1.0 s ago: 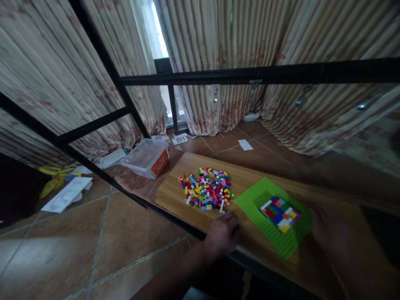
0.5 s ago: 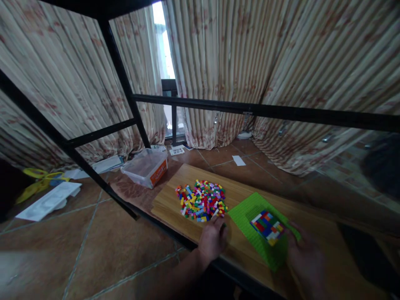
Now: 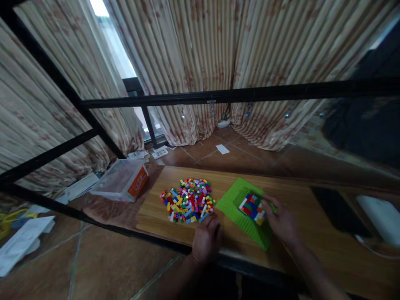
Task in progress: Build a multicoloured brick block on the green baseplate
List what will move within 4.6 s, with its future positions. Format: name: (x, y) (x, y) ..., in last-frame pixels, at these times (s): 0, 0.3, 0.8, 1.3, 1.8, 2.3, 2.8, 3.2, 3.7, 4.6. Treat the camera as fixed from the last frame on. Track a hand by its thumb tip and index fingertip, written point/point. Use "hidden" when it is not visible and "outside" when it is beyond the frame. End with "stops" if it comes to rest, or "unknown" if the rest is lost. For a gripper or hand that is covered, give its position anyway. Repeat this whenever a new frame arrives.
green baseplate with multicoloured brick block: (248, 210) (249, 209) (258, 215) (243, 216) stops
left hand: (219, 228)/(223, 222) (219, 227)/(223, 221) (220, 230)/(223, 222) (215, 226)/(218, 216) (240, 254)/(238, 238) (260, 249)/(253, 240) (238, 229)/(236, 219) (237, 228)/(239, 211) (236, 230)/(239, 212) (237, 232)/(240, 213)
right hand: (262, 202)/(261, 197) (244, 217)/(248, 196) (258, 223)/(253, 201) (247, 224)/(238, 201) (250, 258)/(238, 241) (264, 250)/(254, 240) (267, 210)/(267, 213) (258, 205)/(258, 207) (253, 204)/(259, 210) (256, 204)/(259, 213)

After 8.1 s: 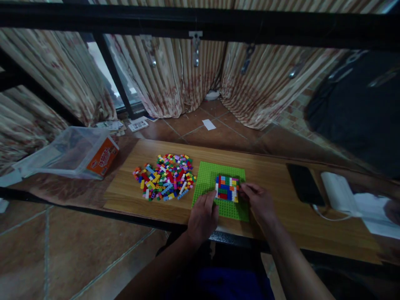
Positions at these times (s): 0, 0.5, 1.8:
right hand: (240, 184)/(239, 186) (236, 185)/(237, 188) (211, 169)/(215, 167)

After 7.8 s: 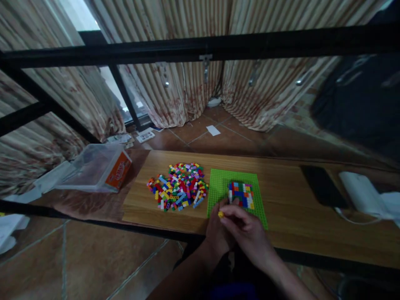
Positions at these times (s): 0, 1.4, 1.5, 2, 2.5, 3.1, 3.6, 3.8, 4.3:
small yellow brick: (221, 214) (250, 202) (251, 201) (250, 202) hidden hidden hidden hidden hidden
right hand: (232, 218)/(229, 213) (248, 201)/(254, 200) (247, 201)/(253, 200) (251, 191)/(254, 201) (246, 192)/(251, 202) (237, 195)/(237, 194) (206, 196)/(203, 199) (206, 196)/(200, 197) (259, 211)/(255, 209)

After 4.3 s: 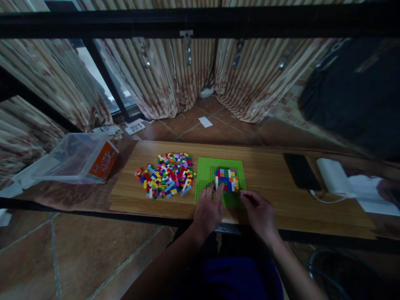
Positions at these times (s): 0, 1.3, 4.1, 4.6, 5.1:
small white brick: hidden hidden (211, 200) (238, 189) (234, 186)
right hand: (242, 195)/(239, 193) (237, 190)/(237, 190) (212, 202)/(209, 200) (241, 191)/(236, 187) (236, 189)/(231, 188)

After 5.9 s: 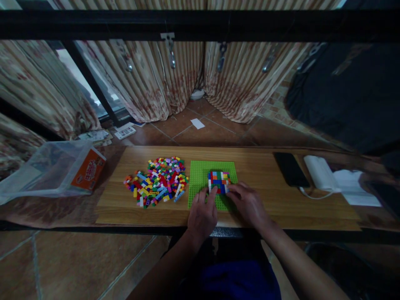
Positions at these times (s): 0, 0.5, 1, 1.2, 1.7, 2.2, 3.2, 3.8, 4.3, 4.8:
green baseplate with multicoloured brick block: (214, 183) (214, 183) (214, 183) (216, 184) (237, 188) (235, 190) (222, 199) stops
left hand: (212, 203)/(216, 188) (214, 204)/(216, 188) (213, 204)/(216, 188) (212, 203)/(215, 187) (269, 234)/(265, 209) (229, 195)/(230, 176) (217, 183)/(217, 173) stops
right hand: (228, 193)/(225, 190) (230, 187)/(231, 190) (229, 187)/(230, 189) (245, 194)/(241, 193) (265, 185)/(262, 184) (259, 175)/(253, 172) (231, 174)/(226, 169) (229, 175)/(228, 167) (228, 178)/(224, 169) (212, 174)/(217, 157)

